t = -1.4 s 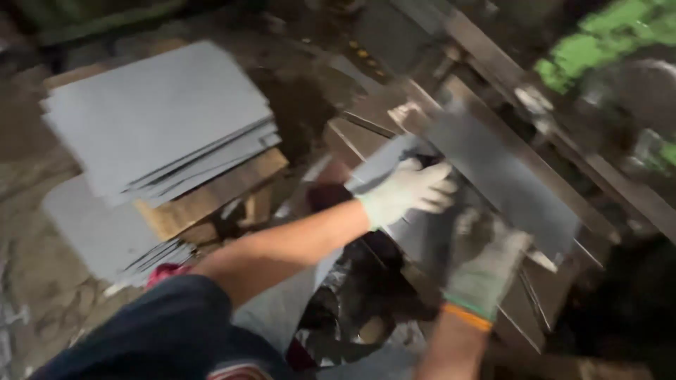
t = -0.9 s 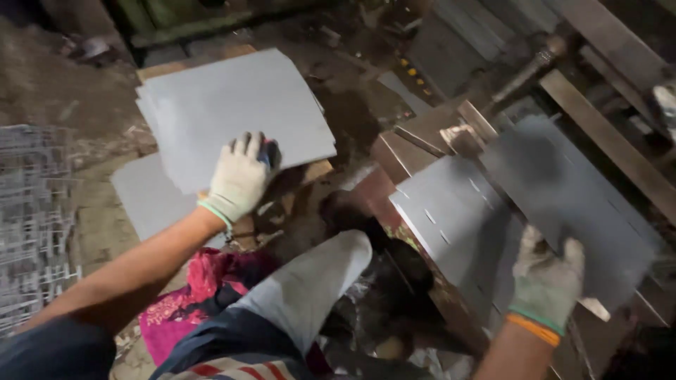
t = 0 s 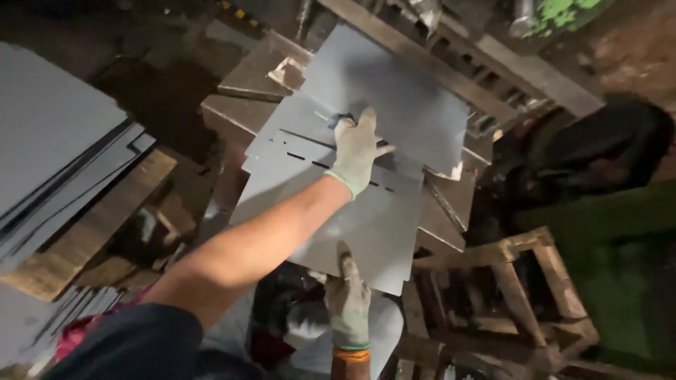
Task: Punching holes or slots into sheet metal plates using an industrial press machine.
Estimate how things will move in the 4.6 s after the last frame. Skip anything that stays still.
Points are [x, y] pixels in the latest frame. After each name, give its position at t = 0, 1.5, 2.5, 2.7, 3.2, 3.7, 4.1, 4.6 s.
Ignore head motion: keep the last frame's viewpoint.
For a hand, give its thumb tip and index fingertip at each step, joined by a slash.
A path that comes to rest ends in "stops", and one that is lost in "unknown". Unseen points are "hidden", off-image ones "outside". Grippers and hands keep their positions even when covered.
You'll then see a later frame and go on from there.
grey metal sheet: [333, 216] [380, 102] [392, 106] [424, 105] [344, 180] [335, 172] stops
grey metal sheet: [386, 97] [327, 205] [328, 220] [291, 166] [382, 93] [386, 98] [386, 108] [382, 118]
grey metal sheet: hidden hidden hidden hidden hidden [63, 125] [63, 125] outside
left hand: [372, 112]/[366, 118] [358, 109]/[358, 108] [337, 163]/[334, 152] [267, 112]/[264, 134] [359, 107]/[352, 106] [371, 106]/[361, 110] [363, 112]/[359, 114] [64, 200]/[17, 167]
right hand: [341, 264]/[339, 251] [336, 260]/[329, 246] [379, 250]/[380, 229] [433, 151]/[402, 145] [357, 228]/[344, 213] [357, 223]/[335, 218] [381, 206]/[378, 192] [387, 168]/[376, 160]

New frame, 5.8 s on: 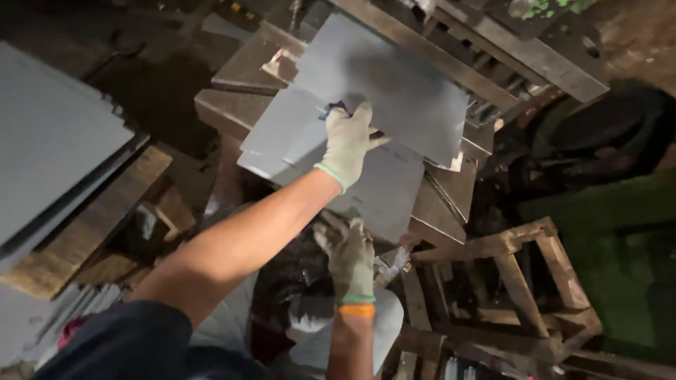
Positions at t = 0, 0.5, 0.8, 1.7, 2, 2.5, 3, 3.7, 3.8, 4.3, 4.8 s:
grey metal sheet: [382, 90] [389, 96] [371, 103] [367, 124] [350, 225] [317, 225] [313, 237] [308, 131] [334, 122] [380, 103] [386, 110]
grey metal sheet: [53, 132] [53, 132] [53, 132] outside [182, 114] [376, 100] [382, 106] [423, 162] [380, 212] [293, 242] [314, 228]
left hand: [370, 107]/[361, 110] [374, 103]/[368, 103] [306, 116]/[312, 122] outside [140, 123]/[148, 152] [366, 112]/[360, 120] [367, 112]/[363, 120] [265, 131]/[264, 121] [301, 110]/[296, 109] [363, 111]/[360, 113] [320, 178]/[309, 174]
right hand: [356, 220]/[338, 214] [366, 221]/[340, 217] [414, 145]/[395, 132] [394, 164]/[382, 157] [343, 248]/[338, 236] [319, 293]/[342, 275] [351, 296]/[350, 276] [380, 190]/[368, 183] [370, 226]/[359, 213] [323, 305]/[318, 288] [387, 259]/[377, 235]

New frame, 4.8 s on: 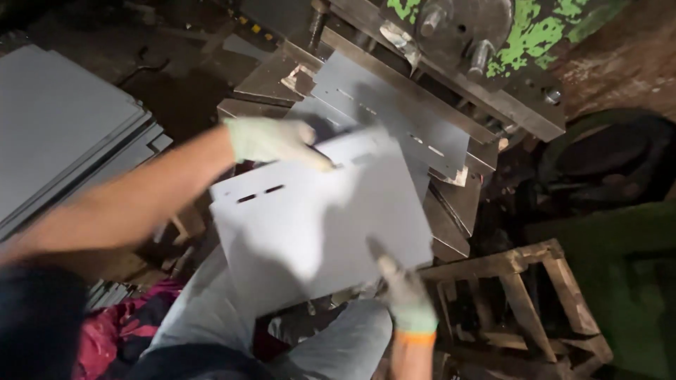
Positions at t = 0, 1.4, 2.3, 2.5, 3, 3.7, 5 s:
grey metal sheet: [322, 222] [380, 109] [348, 132] [324, 198] [298, 140] stops
grey metal sheet: [58, 127] [58, 127] [39, 89] [142, 97] [388, 122] [372, 117] [325, 247]
grey metal sheet: hidden hidden hidden hidden [64, 128] [64, 128] [387, 118]
left hand: [331, 174]/[320, 172] [374, 123]/[372, 128] [53, 162]/[38, 139] [124, 121]/[134, 148] [373, 130]/[367, 137] [344, 129]/[348, 129] [375, 127]/[367, 130]
right hand: [389, 255]/[380, 235] [362, 229]/[339, 236] [381, 178]/[376, 170] [350, 235]/[348, 225] [343, 248]/[335, 243] [399, 156]/[378, 137] [323, 311]/[331, 292]

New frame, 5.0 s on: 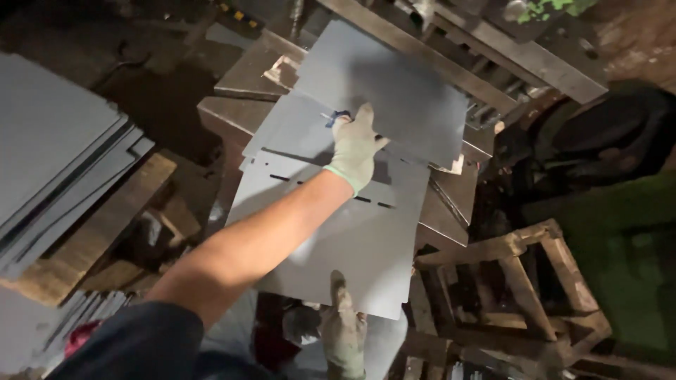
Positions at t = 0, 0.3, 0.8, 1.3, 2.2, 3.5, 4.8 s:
grey metal sheet: [327, 232] [320, 234] [331, 222] [330, 113] [383, 98] [330, 175] [330, 175]
grey metal sheet: [382, 95] [378, 91] [378, 96] [404, 175] [322, 225] [371, 100] [319, 199]
grey metal sheet: [48, 132] [48, 132] [48, 132] [48, 132] [48, 132] [48, 132] [36, 103]
left hand: [371, 106]/[362, 110] [364, 100]/[357, 108] [342, 158]/[333, 165] [284, 103]/[288, 102] [369, 115]/[356, 125] [362, 109]/[357, 111] outside/[3, 94]
right hand: [330, 295]/[337, 277] [341, 292]/[334, 275] [375, 268]/[362, 251] [378, 187]/[361, 179] [358, 282]/[361, 261] [360, 224]/[340, 231] [336, 235]/[336, 226]

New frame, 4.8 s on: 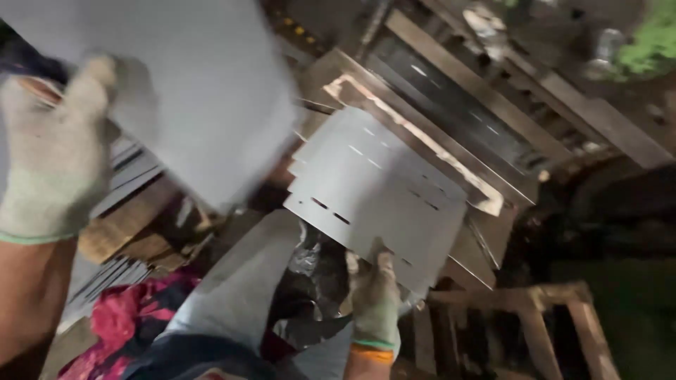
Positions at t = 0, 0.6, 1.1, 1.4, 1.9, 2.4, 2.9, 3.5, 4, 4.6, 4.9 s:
grey metal sheet: [375, 216] [377, 191] [377, 191] [377, 191] [377, 191] [377, 191] [377, 191] hidden hidden hidden hidden
grey metal sheet: [180, 84] [441, 126] [436, 128] [454, 131] [436, 160] [366, 253] [371, 255] [373, 212] [446, 132] [451, 133] [464, 143]
grey metal sheet: hidden [36, 129] [36, 129] [36, 129] [123, 126] [421, 136] [458, 134] [501, 163] [389, 227] [364, 255] [370, 255]
left hand: [146, 76]/[166, 75] [422, 132]/[414, 136] [418, 123]/[417, 125] [358, 131]/[371, 134] [148, 142]/[146, 126] [390, 136]/[384, 133] [435, 136]/[424, 142] [363, 177]/[362, 185] [420, 139]/[412, 136] [440, 145]/[429, 145] [451, 159]/[441, 164]
right hand: [384, 256]/[383, 246] [393, 245]/[394, 235] [397, 234]/[368, 231] [479, 168]/[444, 151] [441, 198]/[432, 190] [354, 319]/[368, 299] [360, 323]/[371, 306] [477, 228]/[455, 208] [398, 286]/[387, 265] [376, 327]/[389, 300] [394, 329]/[392, 305]

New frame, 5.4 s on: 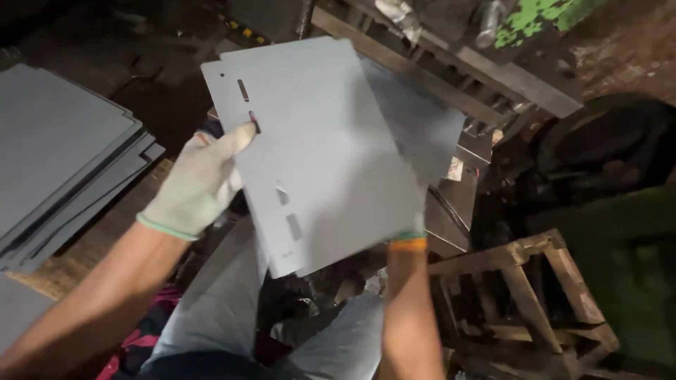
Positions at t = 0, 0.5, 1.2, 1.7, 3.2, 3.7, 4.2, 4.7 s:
grey metal sheet: [423, 127] [338, 190] [335, 181] [335, 181] hidden hidden hidden hidden
grey metal sheet: [312, 156] [382, 110] [392, 113] [433, 131] [340, 190] hidden hidden hidden
stack of slotted metal sheets: hidden hidden hidden hidden [340, 193] [357, 202] [345, 182] [356, 180]
left hand: [251, 131]/[261, 142] [370, 126]/[365, 127] [375, 119]/[374, 119] unknown
right hand: [406, 161]/[397, 155] [357, 249]/[343, 238] [378, 220]/[357, 216] [405, 144]/[389, 142] [391, 282]/[384, 262] [431, 238]/[430, 243] [397, 235]/[406, 241] [403, 245]/[401, 236]

